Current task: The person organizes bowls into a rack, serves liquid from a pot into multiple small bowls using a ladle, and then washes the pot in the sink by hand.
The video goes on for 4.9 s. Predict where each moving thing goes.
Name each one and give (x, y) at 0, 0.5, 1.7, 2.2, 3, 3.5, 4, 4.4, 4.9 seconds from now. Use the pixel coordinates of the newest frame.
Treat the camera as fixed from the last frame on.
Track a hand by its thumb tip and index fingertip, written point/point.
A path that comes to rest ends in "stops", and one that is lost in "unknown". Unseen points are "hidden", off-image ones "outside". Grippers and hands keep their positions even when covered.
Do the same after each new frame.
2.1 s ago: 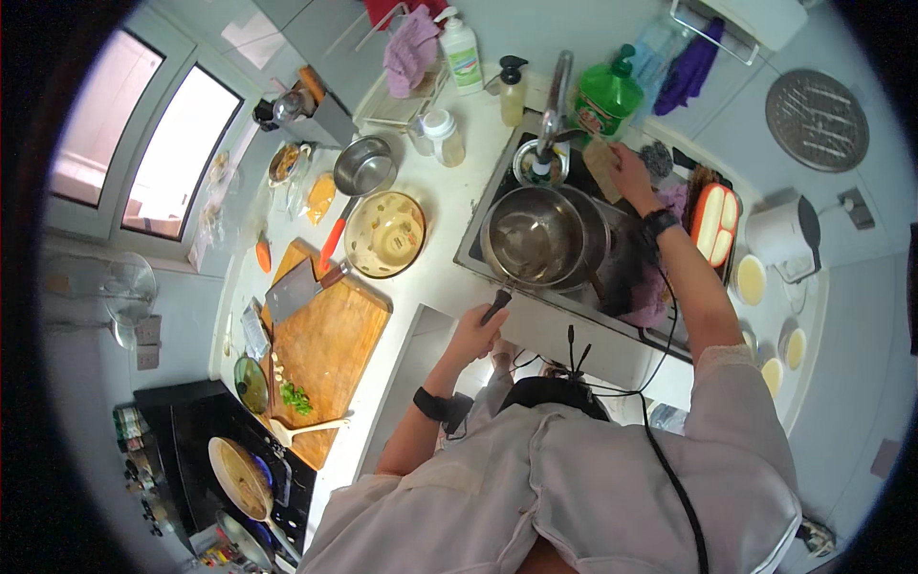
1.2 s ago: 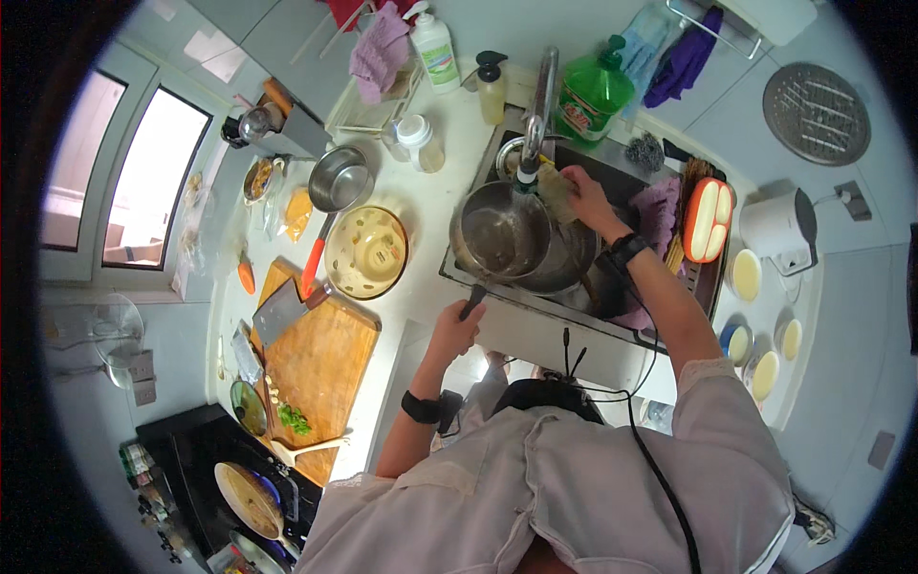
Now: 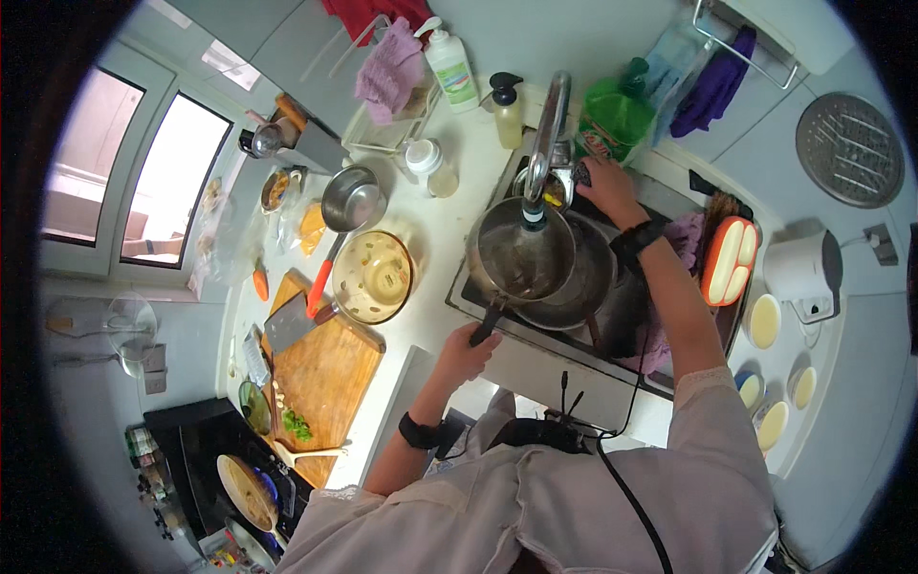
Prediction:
steel saucepan with black handle: (522, 251) (514, 265) (522, 287) (520, 290) (509, 290) (518, 292) (529, 294) (524, 300) (525, 302)
steel wool scrubber: (582, 175) (546, 261) hidden (522, 254) (494, 276) (505, 278) (517, 281) (526, 282) (537, 284)
left hand: (499, 336)/(489, 347) (501, 336)/(490, 349) (512, 356)/(504, 363) (515, 364)/(507, 377) (475, 357)/(473, 381) (488, 356)/(484, 379) (494, 361)/(494, 382) (496, 369)/(494, 388) (495, 369)/(492, 389)
right hand: (583, 185)/(588, 158) (552, 263)/(548, 237) (571, 283)/(569, 277) (525, 269)/(523, 251) (512, 287)/(513, 284) (529, 302)/(526, 297) (562, 313)/(562, 305) (540, 288)/(544, 283) (545, 311)/(545, 308)

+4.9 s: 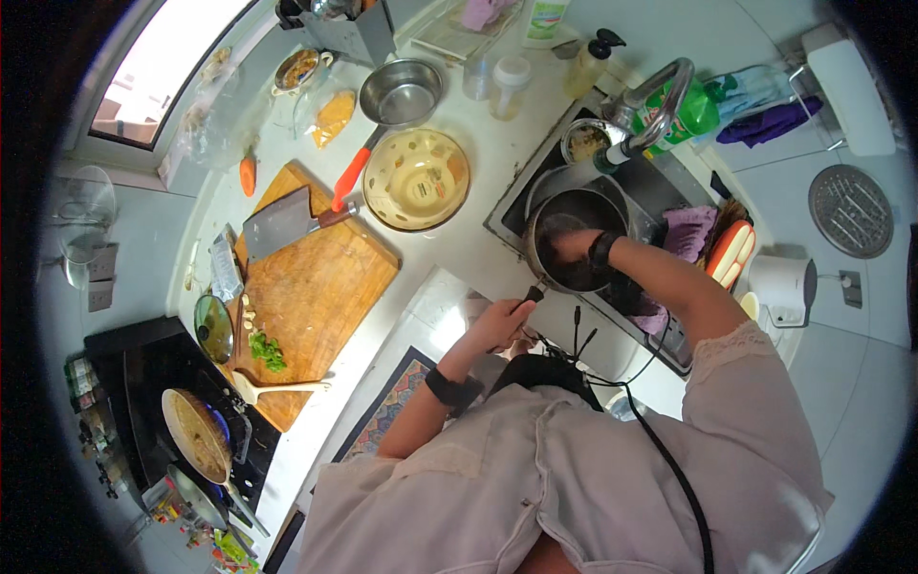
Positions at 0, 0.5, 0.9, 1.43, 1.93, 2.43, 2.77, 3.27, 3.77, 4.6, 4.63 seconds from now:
steel saucepan with black handle: (575, 241) (576, 242) (576, 242) (580, 236) (584, 226) (577, 218) (578, 221) (594, 229) (578, 227) stops
steel wool scrubber: (561, 230) (560, 229) (579, 223) (604, 214) (575, 262) hidden hidden hidden (596, 209) (586, 200) (584, 203)
left hand: (532, 303)/(522, 324) (539, 303)/(528, 323) (546, 304)/(533, 327) (542, 306)/(530, 322) (548, 296)/(532, 305) (552, 284)/(533, 290) (547, 283)/(530, 291) (558, 294)/(540, 301) (541, 297)/(521, 303) (536, 284)/(517, 294) (536, 283)/(517, 294)
right hand: (560, 257)/(557, 255) (566, 245)/(567, 244) (569, 238)/(561, 228) (610, 243)/(605, 233) (579, 263)/(574, 252) (559, 250)/(554, 248) (568, 257)/(562, 245) (559, 256)/(550, 257) (595, 213)/(585, 211) (589, 226)/(578, 211) (588, 228)/(578, 213)

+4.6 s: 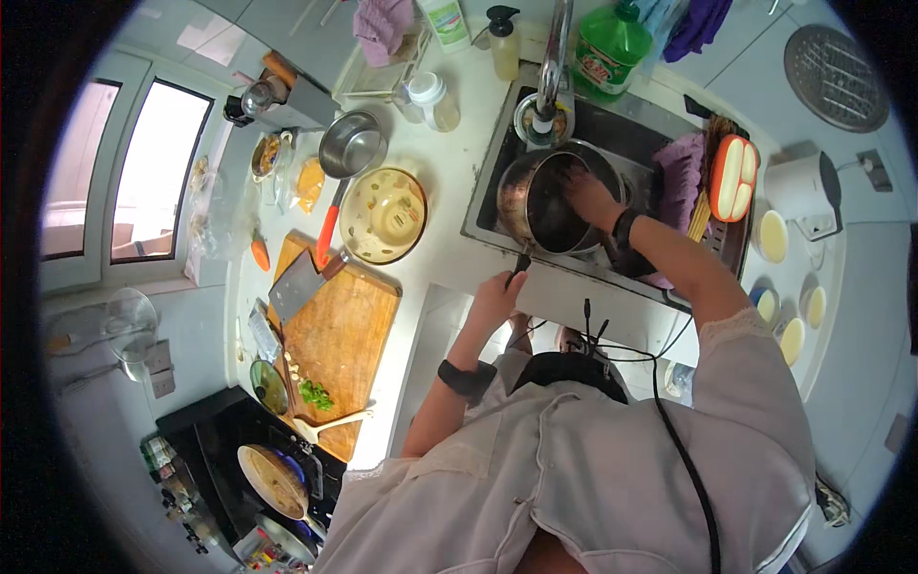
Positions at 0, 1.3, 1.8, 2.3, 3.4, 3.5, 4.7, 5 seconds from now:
steel saucepan with black handle: (549, 201) (538, 198) (540, 203) (532, 217) (543, 213) (540, 215) (557, 141) (544, 149)
steel wool scrubber: (562, 178) hidden (522, 195) (529, 192) (539, 238) (546, 245) (699, 212) (665, 237)
left hand: (523, 274)/(512, 290) (526, 271)/(519, 293) (525, 279)/(523, 303) (509, 295)/(511, 320) (524, 291)/(527, 314) (522, 292)/(525, 316) (546, 228)/(537, 241) (528, 232)/(515, 234)
right hand: (574, 202)/(560, 190) (520, 225)/(515, 232) (530, 207)/(522, 198) (545, 213)/(543, 210) (556, 241)/(555, 237) (564, 237)/(562, 232) (689, 229)/(699, 211) (663, 251)/(668, 230)

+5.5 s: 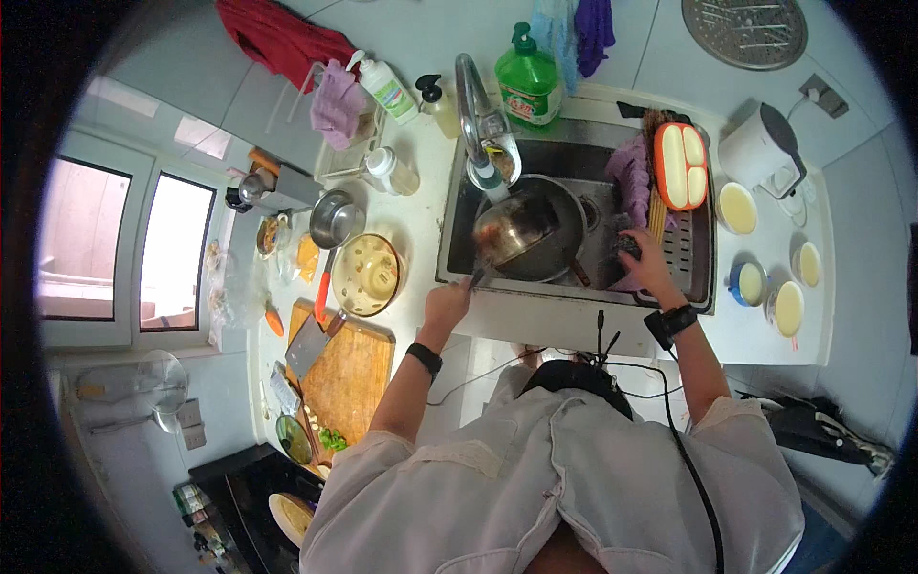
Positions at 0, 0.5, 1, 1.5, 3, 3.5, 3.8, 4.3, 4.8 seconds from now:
steel saucepan with black handle: (515, 230) (538, 226) (499, 214) (491, 238) (529, 215) (570, 176) (586, 160) (586, 185) (647, 171)
steel wool scrubber: (627, 244) (635, 235) (632, 227) (626, 228) (617, 255) (667, 276) (658, 278) (650, 274) (675, 283)
left hand: (468, 290)/(463, 285) (507, 295)/(497, 304) (497, 292)/(489, 303) (486, 324)/(479, 335) (485, 280)/(480, 277) (538, 247)/(524, 250) (554, 262)/(543, 270) (531, 285)/(528, 301) (608, 309)/(609, 298)
right hand: (621, 255)/(624, 234) (630, 243)/(635, 224) (628, 237)/(633, 219) (623, 237)/(627, 218) (629, 265)/(615, 246) (679, 290)/(672, 272) (673, 292)/(668, 274) (648, 275)/(645, 259) (604, 301)/(593, 289)

